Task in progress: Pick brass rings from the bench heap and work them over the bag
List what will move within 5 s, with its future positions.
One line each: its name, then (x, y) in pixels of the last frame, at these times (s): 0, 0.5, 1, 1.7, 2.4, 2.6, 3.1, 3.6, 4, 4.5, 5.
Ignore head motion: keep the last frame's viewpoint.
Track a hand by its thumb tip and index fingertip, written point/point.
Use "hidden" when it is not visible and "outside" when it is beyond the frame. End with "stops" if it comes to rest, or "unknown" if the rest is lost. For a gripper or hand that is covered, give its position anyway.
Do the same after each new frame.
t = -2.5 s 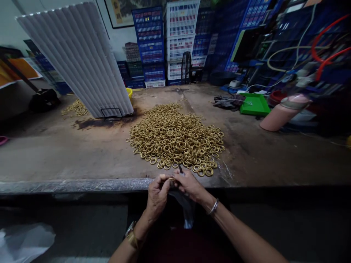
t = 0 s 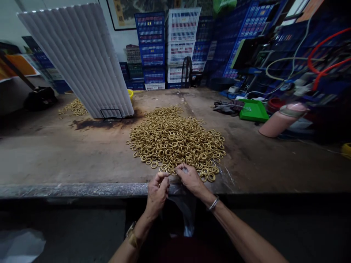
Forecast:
small black hand tool: (184, 169) (188, 172) (186, 175) (176, 184) (177, 167) (178, 168) (189, 172) (189, 173) (180, 185) (188, 181) (197, 177)
bunch of brass rings: (166, 180) (177, 183) (177, 185) (173, 185) (165, 195) (165, 196) (178, 183) (179, 184) (177, 183) (179, 184) (186, 192)
left hand: (169, 177)/(169, 176) (179, 184)/(181, 183) (177, 181)/(178, 189) (173, 181)/(172, 189) (167, 182)/(171, 183) (167, 181)/(169, 187) (182, 183)/(182, 184) (179, 182)/(180, 189) (177, 180)/(177, 186) (179, 184)/(179, 189) (183, 190)/(182, 196)
right hand: (177, 169)/(177, 173) (179, 175)/(179, 176) (179, 176)/(179, 181) (180, 187)/(176, 185) (179, 171)/(180, 168) (180, 172)/(180, 170) (180, 176)/(181, 178) (180, 175)/(182, 181) (183, 189)/(178, 189) (188, 184)/(183, 182) (201, 183)/(196, 180)

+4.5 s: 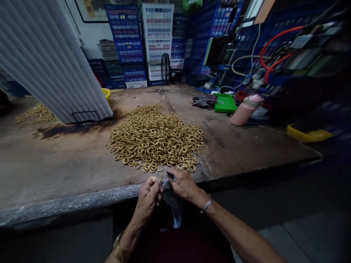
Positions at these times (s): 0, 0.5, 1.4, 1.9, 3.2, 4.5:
small black hand tool: (171, 175) (179, 171) (185, 159) (172, 169) (168, 174) (184, 167)
bunch of brass rings: (161, 180) (167, 187) (159, 190) (163, 174) (162, 175) (157, 190)
left hand: (160, 180)/(161, 186) (164, 185)/(164, 191) (163, 175)/(161, 178) (163, 171)/(164, 177) (160, 174)/(162, 180) (160, 176)/(160, 181)
right hand: (171, 179)/(166, 177) (183, 175)/(179, 173) (183, 160)/(182, 158) (165, 169)/(164, 172) (166, 175)/(165, 178) (182, 169)/(182, 166)

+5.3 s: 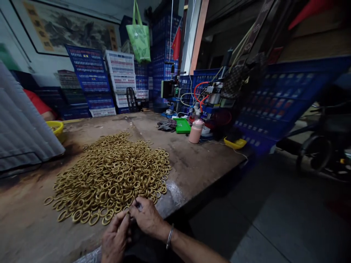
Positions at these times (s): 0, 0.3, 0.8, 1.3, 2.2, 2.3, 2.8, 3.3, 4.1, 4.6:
small black hand tool: (138, 205) (142, 202) (139, 208) (133, 225) (148, 202) (147, 202) (144, 207) (139, 212) (133, 225) (133, 227)
bunch of brass rings: (129, 213) (131, 215) (126, 222) (124, 227) (117, 253) (117, 253) (125, 240) (128, 227) (125, 230) (125, 230)
brass ring: hidden hidden hidden hidden hidden hidden (136, 213) (130, 217) hidden hidden
left hand: (131, 216)/(130, 213) (131, 216)/(133, 214) (125, 222)/(129, 230) (123, 224)/(127, 232) (119, 229)/(124, 226) (119, 229)/(124, 224) (127, 221)/(129, 221) (128, 221)/(131, 229) (124, 224)/(126, 234) (125, 226)/(127, 233)
right hand: (131, 207)/(132, 211) (132, 207)/(135, 213) (126, 216)/(130, 219) (135, 228)/(132, 232) (146, 206)/(147, 200) (146, 206)/(146, 200) (140, 210)/(139, 208) (129, 215)/(133, 219) (136, 227)/(132, 230) (137, 230)/(132, 230)

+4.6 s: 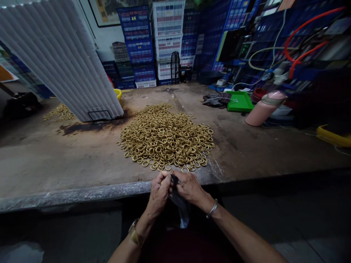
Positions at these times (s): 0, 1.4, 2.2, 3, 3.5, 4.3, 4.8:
small black hand tool: (174, 179) (186, 171) (180, 168) (179, 173) (174, 181) (169, 158) (171, 160)
left hand: (171, 175)/(171, 181) (170, 174)/(170, 174) (171, 176)/(173, 178) (168, 175)/(169, 180) (169, 177)/(170, 183) (168, 205)/(168, 215) (172, 206)/(169, 215)
right hand: (178, 182)/(173, 181) (179, 171)/(181, 175) (171, 171)/(175, 175) (174, 173)/(174, 178) (176, 182)/(171, 179) (173, 162)/(171, 158) (176, 163)/(173, 162)

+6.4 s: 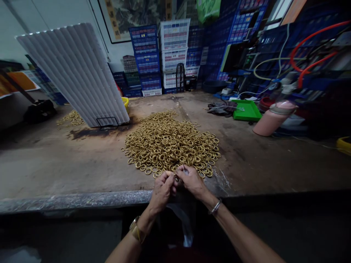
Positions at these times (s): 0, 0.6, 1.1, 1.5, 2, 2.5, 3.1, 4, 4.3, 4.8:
small black hand tool: (185, 171) (175, 180) (180, 175) (180, 169) (177, 170) (174, 178) (177, 174) (173, 176) stops
small bunch of brass rings: (176, 178) (171, 179) (173, 177) (170, 175) (167, 178) (166, 180) (165, 184) (165, 185) (164, 187) (165, 189)
left hand: (175, 174)/(176, 181) (172, 175)/(172, 180) (172, 176)/(173, 182) (167, 174)/(170, 178) (165, 174)/(164, 179) (166, 177)/(165, 177) (165, 181)/(166, 181) (163, 184)/(167, 188) (162, 185)/(167, 187) (163, 187)/(165, 192)
right hand: (176, 170)/(177, 175) (179, 184)/(175, 183) (177, 176)/(176, 179) (172, 169)/(172, 178) (167, 175)/(166, 176) (170, 177)/(166, 177) (167, 176)/(169, 181) (165, 177)/(167, 184) (164, 180)/(167, 183) (166, 182)/(167, 184)

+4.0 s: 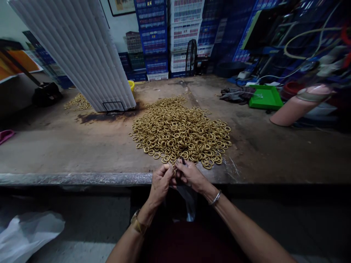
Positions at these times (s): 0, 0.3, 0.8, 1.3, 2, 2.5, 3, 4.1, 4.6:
small black hand tool: (183, 161) (184, 162) (184, 164) (185, 167) (177, 175) (178, 179) (166, 160) (176, 156) (182, 162)
small bunch of brass rings: (174, 169) (174, 171) (174, 173) (174, 173) (172, 176) (172, 177) (156, 187) (164, 166) (173, 172)
brass ring: hidden hidden hidden hidden hidden hidden hidden (167, 164) (174, 172)
left hand: (174, 168)/(177, 172) (173, 169)/(177, 171) (173, 171)/(175, 176) (170, 173)/(172, 176) (170, 174)/(172, 178) (170, 177)/(172, 184) (154, 177)/(157, 184) (167, 170)/(167, 161) (171, 174)/(172, 175)
right hand: (175, 162)/(176, 168) (174, 164)/(176, 168) (175, 166)/(177, 168) (177, 168)/(176, 170) (177, 178)/(175, 182) (177, 182)/(174, 189) (169, 163)/(167, 160) (170, 165)/(173, 165) (174, 167)/(176, 170)

